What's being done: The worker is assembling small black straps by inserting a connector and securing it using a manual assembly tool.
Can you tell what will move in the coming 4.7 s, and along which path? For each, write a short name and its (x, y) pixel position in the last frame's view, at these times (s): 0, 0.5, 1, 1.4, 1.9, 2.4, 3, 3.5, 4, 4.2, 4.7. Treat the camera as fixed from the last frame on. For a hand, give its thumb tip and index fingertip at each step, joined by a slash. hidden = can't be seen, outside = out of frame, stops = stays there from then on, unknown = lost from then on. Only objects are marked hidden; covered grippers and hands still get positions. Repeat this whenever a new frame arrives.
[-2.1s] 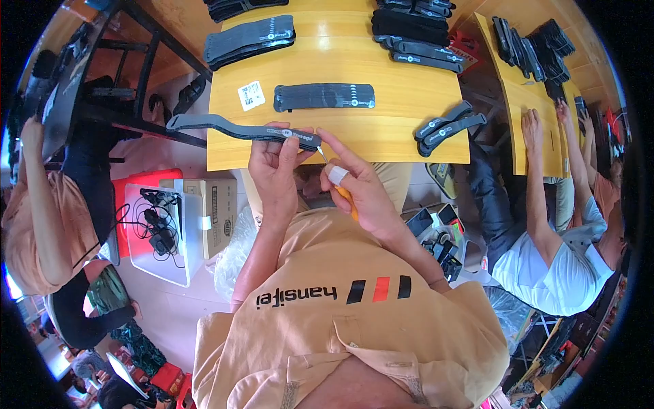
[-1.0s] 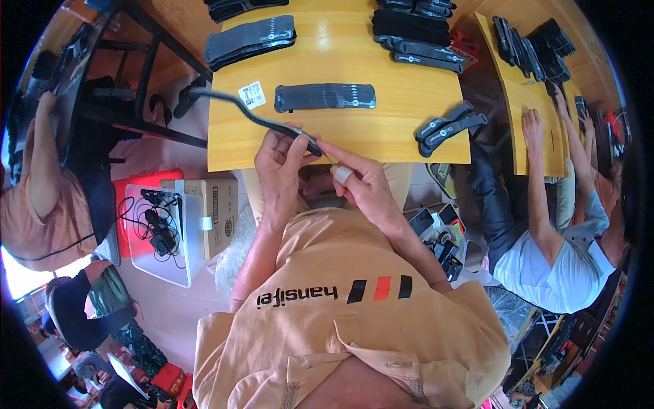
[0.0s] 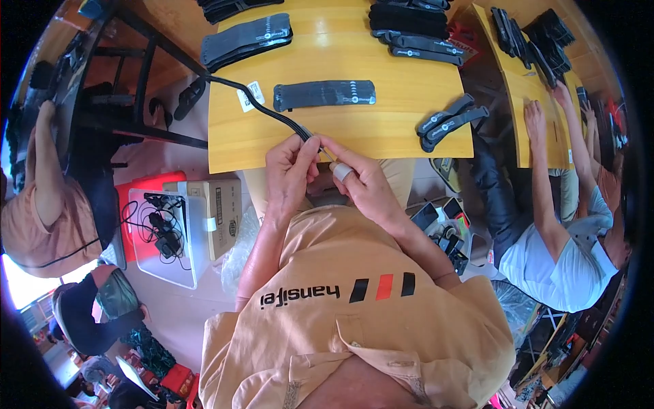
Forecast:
bundle of black straps: (264, 109) (251, 111) (277, 114) (310, 118) (328, 117) (321, 119) (324, 164) (261, 216) (236, 136) stops
orange-handled screwdriver tool: (339, 168) (342, 185) (347, 166) (350, 167) (354, 169) (357, 170) (404, 153) (516, 102) (469, 121) (446, 130) (383, 156)
single black strap: hidden hidden hidden hidden hidden hidden (371, 142) (467, 70) (469, 48) (433, 54) (311, 167)
left hand: (312, 138)/(316, 154) (307, 139)/(310, 157) (305, 147)/(306, 171) (328, 180)/(326, 200) (332, 162)/(335, 186) (332, 160)/(335, 188) (288, 185)/(271, 209) (197, 251)/(198, 267) (229, 164)/(242, 178) (234, 159)/(250, 178) (298, 165)/(313, 162)
right hand: (338, 172)/(321, 140) (333, 166)/(310, 140) (326, 167)/(325, 163) (336, 194)/(335, 200) (353, 167)/(356, 184) (338, 176)/(354, 178) (406, 115)/(401, 130) (531, 69)/(526, 82) (498, 79)/(490, 72) (477, 83)/(473, 72) (366, 155)/(356, 141)

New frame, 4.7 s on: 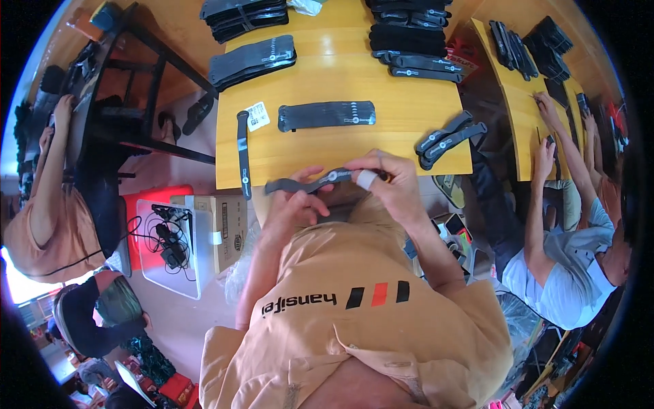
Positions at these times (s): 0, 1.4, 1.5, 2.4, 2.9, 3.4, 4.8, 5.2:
orange-handled screwdriver tool: (380, 175) (388, 124) (387, 123) (389, 124) (390, 123) stops
single black strap: (312, 185) (327, 126) stops
left hand: (299, 183)/(314, 180) (285, 128)/(284, 128) stops
right hand: (364, 174)/(354, 161) (372, 126)/(373, 124) stops

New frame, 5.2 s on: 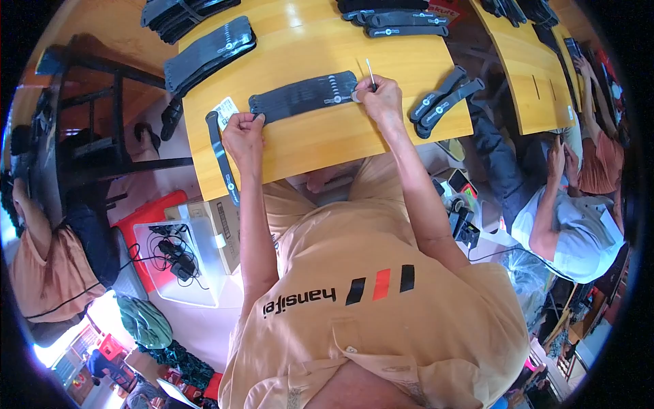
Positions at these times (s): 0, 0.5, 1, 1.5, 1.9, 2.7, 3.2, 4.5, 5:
orange-handled screwdriver tool: (373, 86) (371, 86) (367, 77) (375, 81) (371, 76) (367, 70) (361, 68) (361, 77) (373, 79)
left hand: (261, 115)/(255, 119) (260, 116)/(249, 120) (259, 114)/(241, 114) (277, 109)/(258, 99) (354, 115)/(323, 78) (339, 213)/(327, 208) (328, 208)/(323, 206) (272, 150)/(289, 142) (277, 134)/(292, 130)
right hand: (358, 93)/(359, 92) (356, 93)/(357, 92) (354, 91)/(358, 88) (372, 84)/(371, 81) (376, 81)/(378, 77) (373, 77)/(373, 72) (369, 77)/(370, 70) (367, 83)/(368, 75) (377, 88)/(376, 74)

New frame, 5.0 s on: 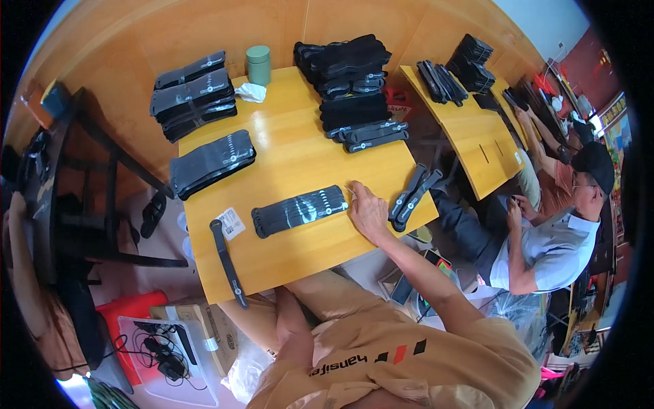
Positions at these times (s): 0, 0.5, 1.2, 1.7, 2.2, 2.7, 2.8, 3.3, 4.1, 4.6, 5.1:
bundle of black straps: (227, 263) (227, 263) (227, 263) (227, 263) (227, 263) (227, 263) (227, 263) (227, 263) (225, 260) (219, 284) (272, 273)
orange-handled screwdriver tool: (353, 190) (349, 192) (353, 192) (347, 192) (348, 194) (349, 188) (345, 189) (348, 188) (349, 190) (348, 195) (341, 280)
left hand: (263, 245)/(276, 241) (276, 243)/(285, 240) (284, 252)/(285, 251) (291, 236)/(287, 238) (289, 282)/(283, 281) (261, 336)/(246, 337) (258, 337)/(240, 339) (253, 331)/(248, 329) (223, 267)/(207, 268) (221, 274)/(217, 276) (280, 266)/(270, 265)
right hand: (356, 198)/(355, 185) (358, 202)/(353, 190) (357, 200)/(355, 189) (353, 198)/(351, 189) (352, 198)/(351, 191) (352, 192)/(351, 188) (351, 193)/(351, 190) (352, 193)/(352, 190) (354, 194)/(353, 190) (346, 204)/(344, 191) (323, 287)/(316, 270)

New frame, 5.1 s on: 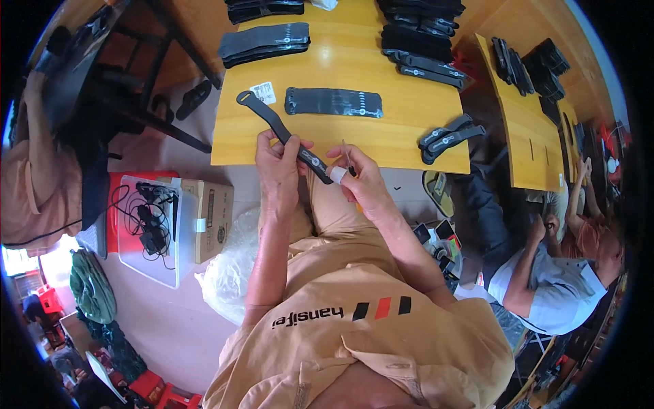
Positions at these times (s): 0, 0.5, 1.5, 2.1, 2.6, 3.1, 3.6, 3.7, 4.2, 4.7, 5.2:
bundle of black straps: (285, 136) (287, 121) (255, 113) (251, 118) (248, 128) (244, 131) (238, 141) (237, 142) (248, 121) (245, 118) (259, 104)
orange-handled screwdriver tool: (352, 174) (369, 165) (340, 168) (345, 181) (344, 180) (345, 180) (341, 182) (333, 168) (335, 169) (331, 173) (343, 189)
left hand: (295, 135)/(286, 133) (310, 134)/(315, 130) (299, 127)/(296, 115) (297, 129)/(294, 118) (301, 132)/(298, 118) (301, 135)/(294, 124) (299, 140)/(293, 128) (299, 141)/(292, 129) (292, 134)/(292, 123) (306, 149)/(307, 155) (308, 154)/(306, 167)
right hand: (330, 172)/(331, 155) (360, 148)/(351, 144) (338, 163)/(327, 126) (336, 163)/(326, 128) (334, 161)/(325, 128) (333, 162)/(321, 132) (329, 165)/(317, 134) (328, 163)/(320, 131) (332, 166)/(321, 135) (331, 173)/(311, 141) (334, 173)/(311, 151)

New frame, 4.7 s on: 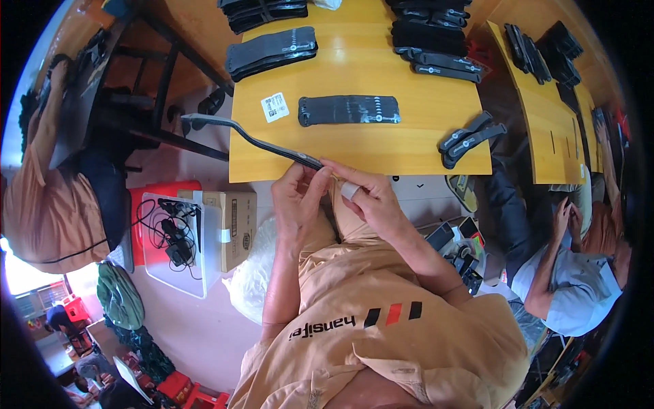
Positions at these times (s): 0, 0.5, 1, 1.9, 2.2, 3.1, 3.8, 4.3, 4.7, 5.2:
bundle of black straps: (255, 142) (267, 130) (265, 129) (295, 135) (310, 160) (335, 180) (331, 173) (302, 216) (183, 225) (238, 138)
orange-handled screwdriver tool: (348, 191) (360, 209) (351, 194) (371, 196) (367, 220) hidden (360, 222) (424, 183) (533, 139) hidden
single black strap: hidden hidden hidden hidden hidden hidden hidden (376, 178) (536, 107) (437, 76)
left hand: (321, 167)/(323, 173) (323, 175)/(322, 187) (330, 171)/(325, 188) (325, 183)/(320, 204) (339, 226)/(330, 242) (332, 248)/(331, 258) (333, 216)/(333, 240) (254, 231)/(242, 250) (147, 266)/(154, 281) (235, 177)/(248, 189)
right hand: (349, 190)/(325, 159) (351, 194)/(326, 171) (352, 190)/(332, 160) (353, 198)/(343, 186) (359, 236)/(354, 226) (354, 251)/(361, 260) (345, 228)/(358, 227) (429, 141)/(421, 157) (559, 103)/(555, 130) (484, 124)/(483, 121)

